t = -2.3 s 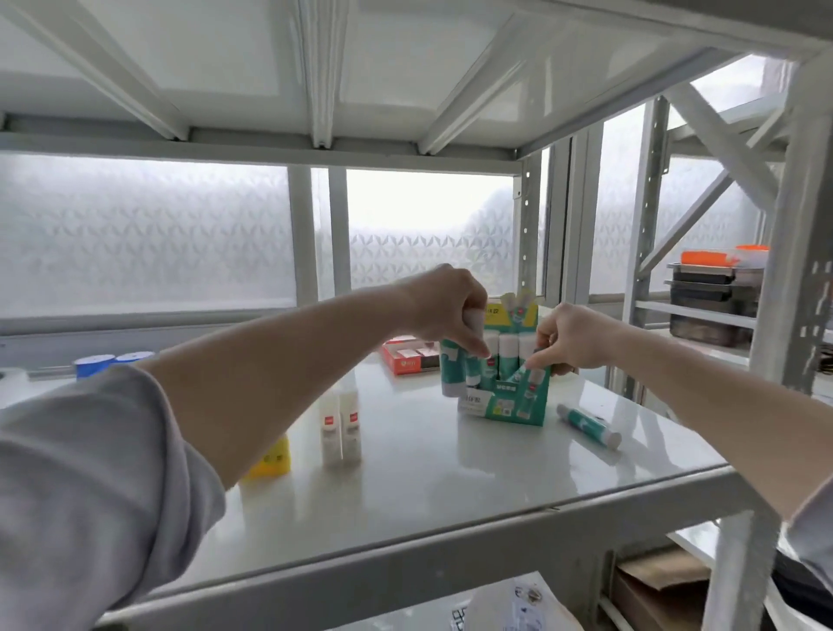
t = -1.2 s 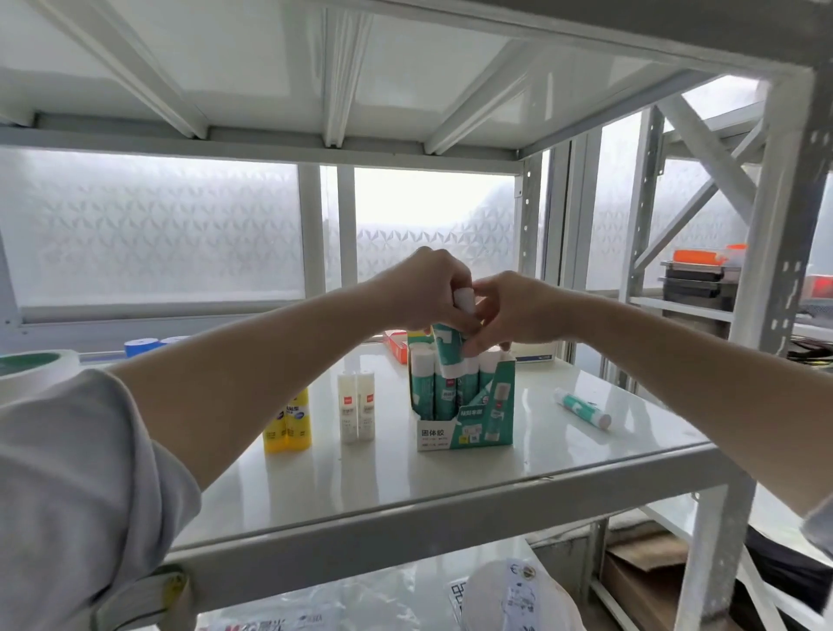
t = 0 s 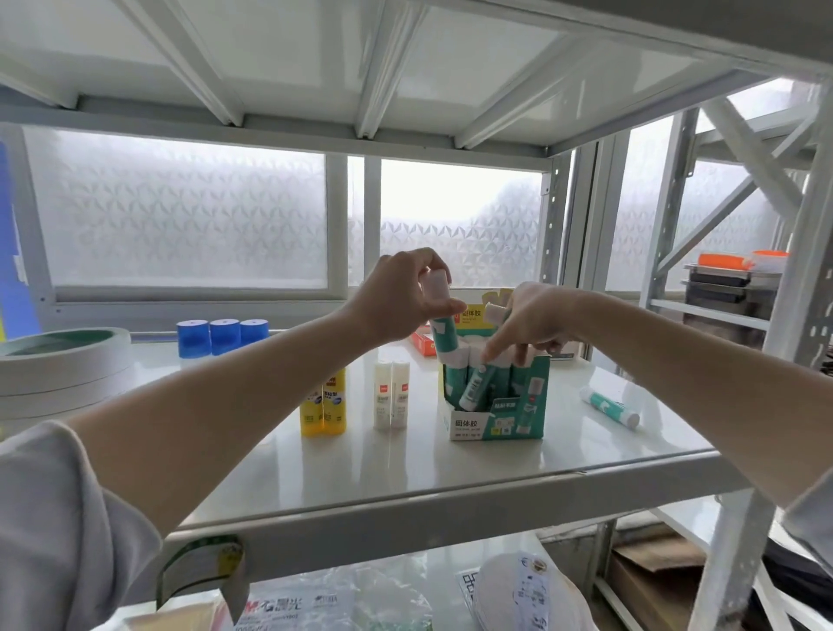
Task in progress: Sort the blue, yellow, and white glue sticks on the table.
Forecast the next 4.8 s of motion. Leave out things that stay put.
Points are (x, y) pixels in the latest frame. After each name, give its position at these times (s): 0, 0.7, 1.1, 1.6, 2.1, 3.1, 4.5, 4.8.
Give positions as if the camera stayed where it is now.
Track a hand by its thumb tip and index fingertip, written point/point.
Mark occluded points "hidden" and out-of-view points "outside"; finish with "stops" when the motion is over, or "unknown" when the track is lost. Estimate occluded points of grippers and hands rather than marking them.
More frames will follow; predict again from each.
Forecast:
green and white glue stick: (442, 319) (436, 302) (502, 305) (525, 345) (531, 344) (525, 369) stops
green and white glue stick: (478, 384) (461, 380) (462, 380) (462, 380) (462, 380) (463, 382) (490, 383) (490, 383)
green and white glue stick: (498, 315) (473, 302) (560, 256) (572, 278) (554, 286) (515, 302) (522, 377) (523, 377)
green and white glue stick: (612, 410) (612, 410) (612, 410) (612, 410) (612, 410) (612, 410) (612, 410) (596, 403)
left hand: (467, 307)/(447, 282) (464, 280)/(444, 259) (517, 298)/(491, 259) (523, 329)/(513, 312) (477, 333)/(479, 317) (474, 359)/(475, 347) (515, 363)/(508, 354) (507, 358)/(504, 357)
right hand: (484, 360)/(508, 351) (458, 355)/(477, 344) (507, 298)/(514, 302) (507, 309)/(523, 310) (524, 353)/(531, 343) (504, 304)/(489, 312) (600, 389)/(620, 385) (607, 410)/(625, 410)

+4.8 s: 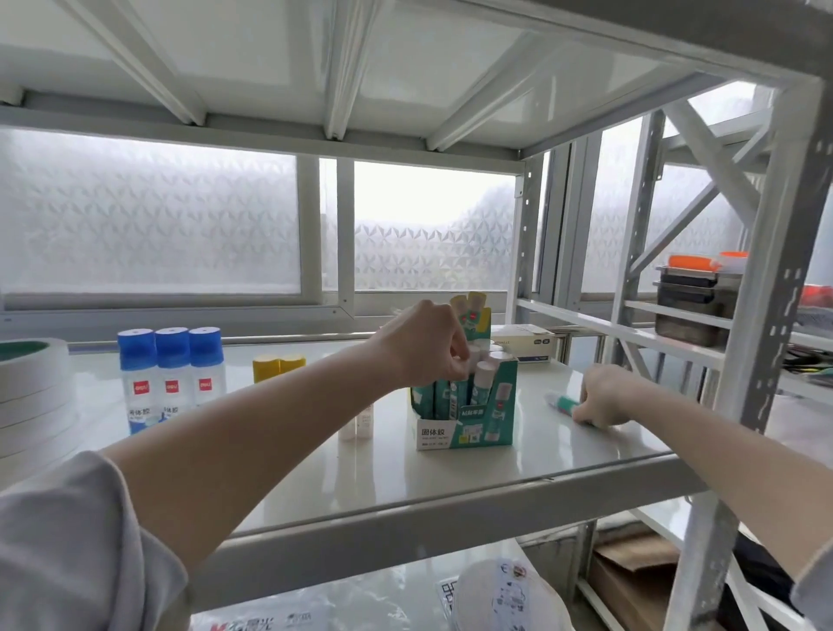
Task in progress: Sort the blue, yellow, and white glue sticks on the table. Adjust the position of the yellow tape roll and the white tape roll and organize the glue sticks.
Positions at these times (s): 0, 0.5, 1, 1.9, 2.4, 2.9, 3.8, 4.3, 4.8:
green glue stick display box: (466, 418) (466, 418) (466, 418) (466, 418) (466, 418) (463, 408) (439, 411) hidden hidden
green and white glue stick: (462, 388) (435, 388) (435, 388) (435, 388) (435, 388) (435, 388) hidden hidden hidden
green and white glue stick: (566, 406) (441, 280) (436, 390) (439, 401) (438, 385) (438, 385) (438, 385) hidden hidden
left hand: (473, 363)/(470, 362) (405, 343)/(417, 311) (398, 378)/(413, 343) (463, 368)/(471, 352) (424, 358)/(430, 336) (427, 413)/(427, 410) (321, 422)/(326, 407) outside outside
right hand: (577, 413)/(595, 413) (450, 297)/(451, 291) (430, 381)/(423, 368) (469, 370)/(476, 364) (495, 368)/(497, 327) (489, 433)/(478, 405) (379, 377)/(392, 322) outside outside

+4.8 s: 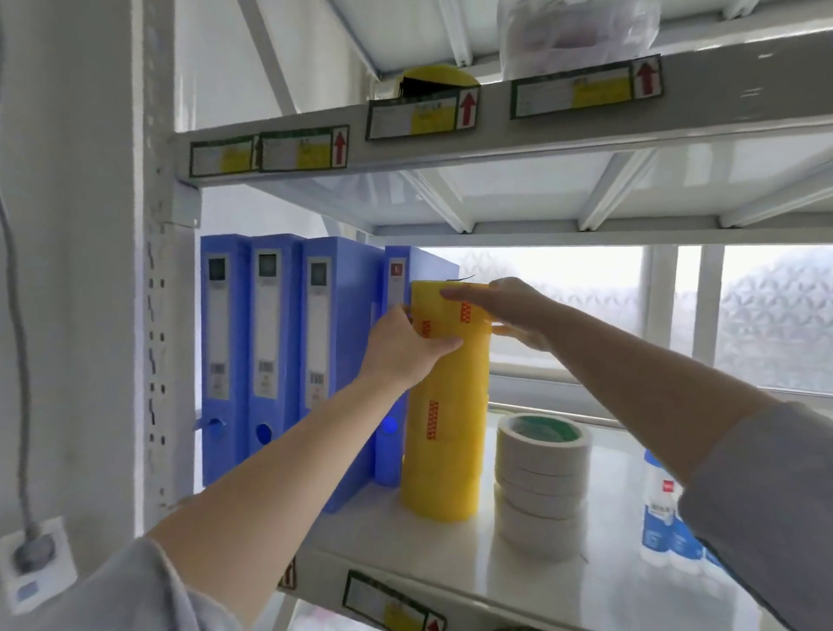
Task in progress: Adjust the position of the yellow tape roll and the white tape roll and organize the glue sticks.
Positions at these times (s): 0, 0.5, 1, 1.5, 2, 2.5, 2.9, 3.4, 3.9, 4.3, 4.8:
blue file box with red logo: (396, 364) (396, 364) (396, 364) (397, 354) (393, 361) (377, 365) stops
left hand: (465, 333)/(421, 307) (485, 347)/(425, 318) (485, 349)/(409, 311) (405, 369)/(359, 334) (389, 363)/(360, 330) (444, 355)/(405, 308) (481, 342)/(427, 318) (485, 339)/(416, 303) (487, 335)/(426, 305) (488, 336)/(423, 304) (484, 349)/(427, 322)
right hand: (434, 290)/(466, 299) (433, 303)/(468, 298) (409, 297)/(478, 282) (419, 325)/(477, 302) (415, 328)/(476, 302) (429, 283)/(485, 275) (427, 297)/(472, 290) (419, 297)/(476, 290) (425, 308)/(482, 291) (426, 309)/(480, 289) (429, 322)/(480, 299)

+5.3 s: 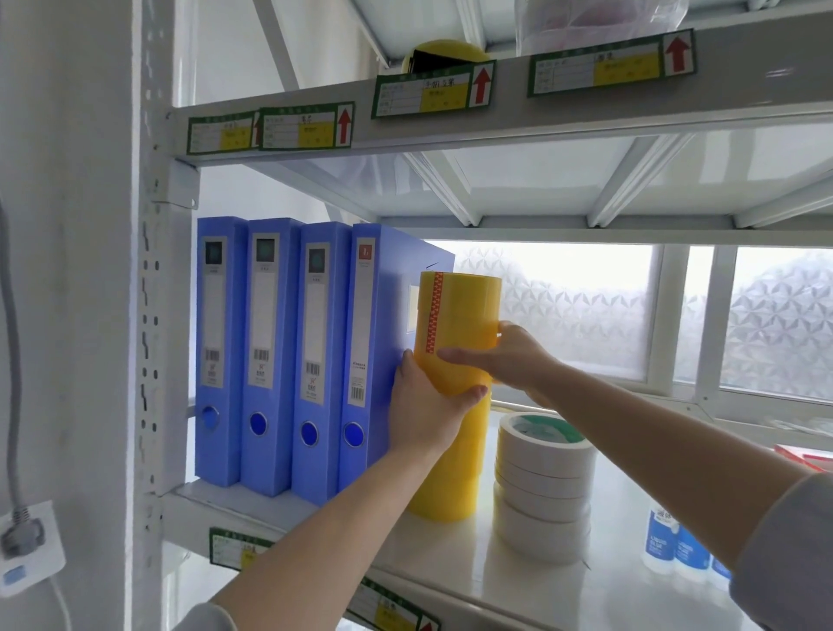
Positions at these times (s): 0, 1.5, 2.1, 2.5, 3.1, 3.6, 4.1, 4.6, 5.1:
stack of white tape rolls: (543, 487) (543, 487) (543, 487) (543, 487) (544, 476) (545, 476) (551, 478) (546, 473) (547, 470)
left hand: (488, 379)/(427, 346) (476, 476)/(419, 444) (472, 474)/(418, 443) (484, 524)/(432, 453) (570, 540)/(527, 478) (570, 531)/(531, 465) (583, 532)/(526, 457) (568, 525)/(525, 457) (572, 526)/(525, 463)
right hand: (440, 351)/(463, 331) (437, 404)/(449, 371) (430, 406)/(448, 375) (530, 439)/(555, 372) (541, 525)/(559, 484) (536, 505)/(559, 473) (521, 500)/(566, 448) (529, 501)/(560, 441) (517, 492)/(557, 451)

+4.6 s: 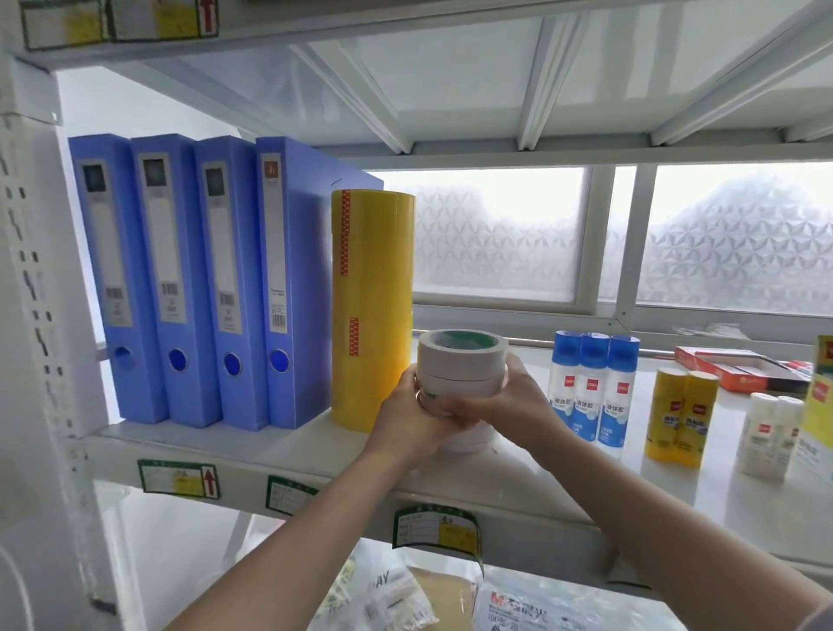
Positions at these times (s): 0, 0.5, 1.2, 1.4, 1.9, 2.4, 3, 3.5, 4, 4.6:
stack of white tape rolls: (462, 377) (463, 375) (476, 356) (466, 368) (459, 393) (461, 398) (458, 395) (458, 394) stops
small white tape roll: (439, 405) (441, 405) (411, 401) (383, 367) (451, 316) (461, 342) stops
left hand: (477, 417)/(444, 366) (480, 418)/(444, 371) (440, 430)/(383, 357) (420, 398)/(358, 329) (482, 328)/(428, 289) (491, 349)/(441, 326) (482, 368)/(447, 342) (488, 380)/(441, 352) (494, 399)/(440, 360) (502, 412)/(446, 365)
right hand: (443, 401)/(475, 349) (433, 395)/(473, 359) (453, 373)/(483, 351) (443, 388)/(475, 364) (434, 407)/(473, 371) (435, 407)/(471, 366) (446, 388)/(476, 345) (443, 401)/(470, 361) (443, 426)/(469, 377) (442, 440)/(465, 393)

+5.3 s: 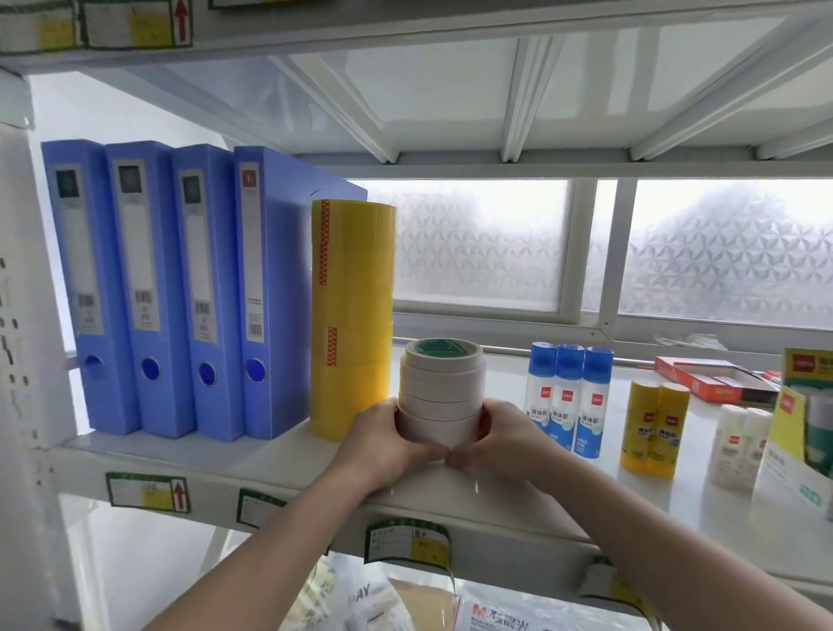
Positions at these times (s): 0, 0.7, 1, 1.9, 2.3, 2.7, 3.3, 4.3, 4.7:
left hand: (452, 457)/(428, 413) (446, 420)/(423, 412) (452, 420)/(422, 400) (450, 407)/(423, 393) (448, 402)/(422, 388) (453, 377)/(429, 352) (446, 426)/(425, 411) (450, 464)/(421, 421) (444, 461)/(417, 430)
right hand: (446, 463)/(454, 421) (435, 428)/(455, 389) (441, 433)/(448, 405) (447, 411)/(446, 388) (443, 405)/(442, 379) (446, 386)/(443, 366) (442, 450)/(454, 421) (441, 461)/(455, 419) (440, 464)/(456, 423)

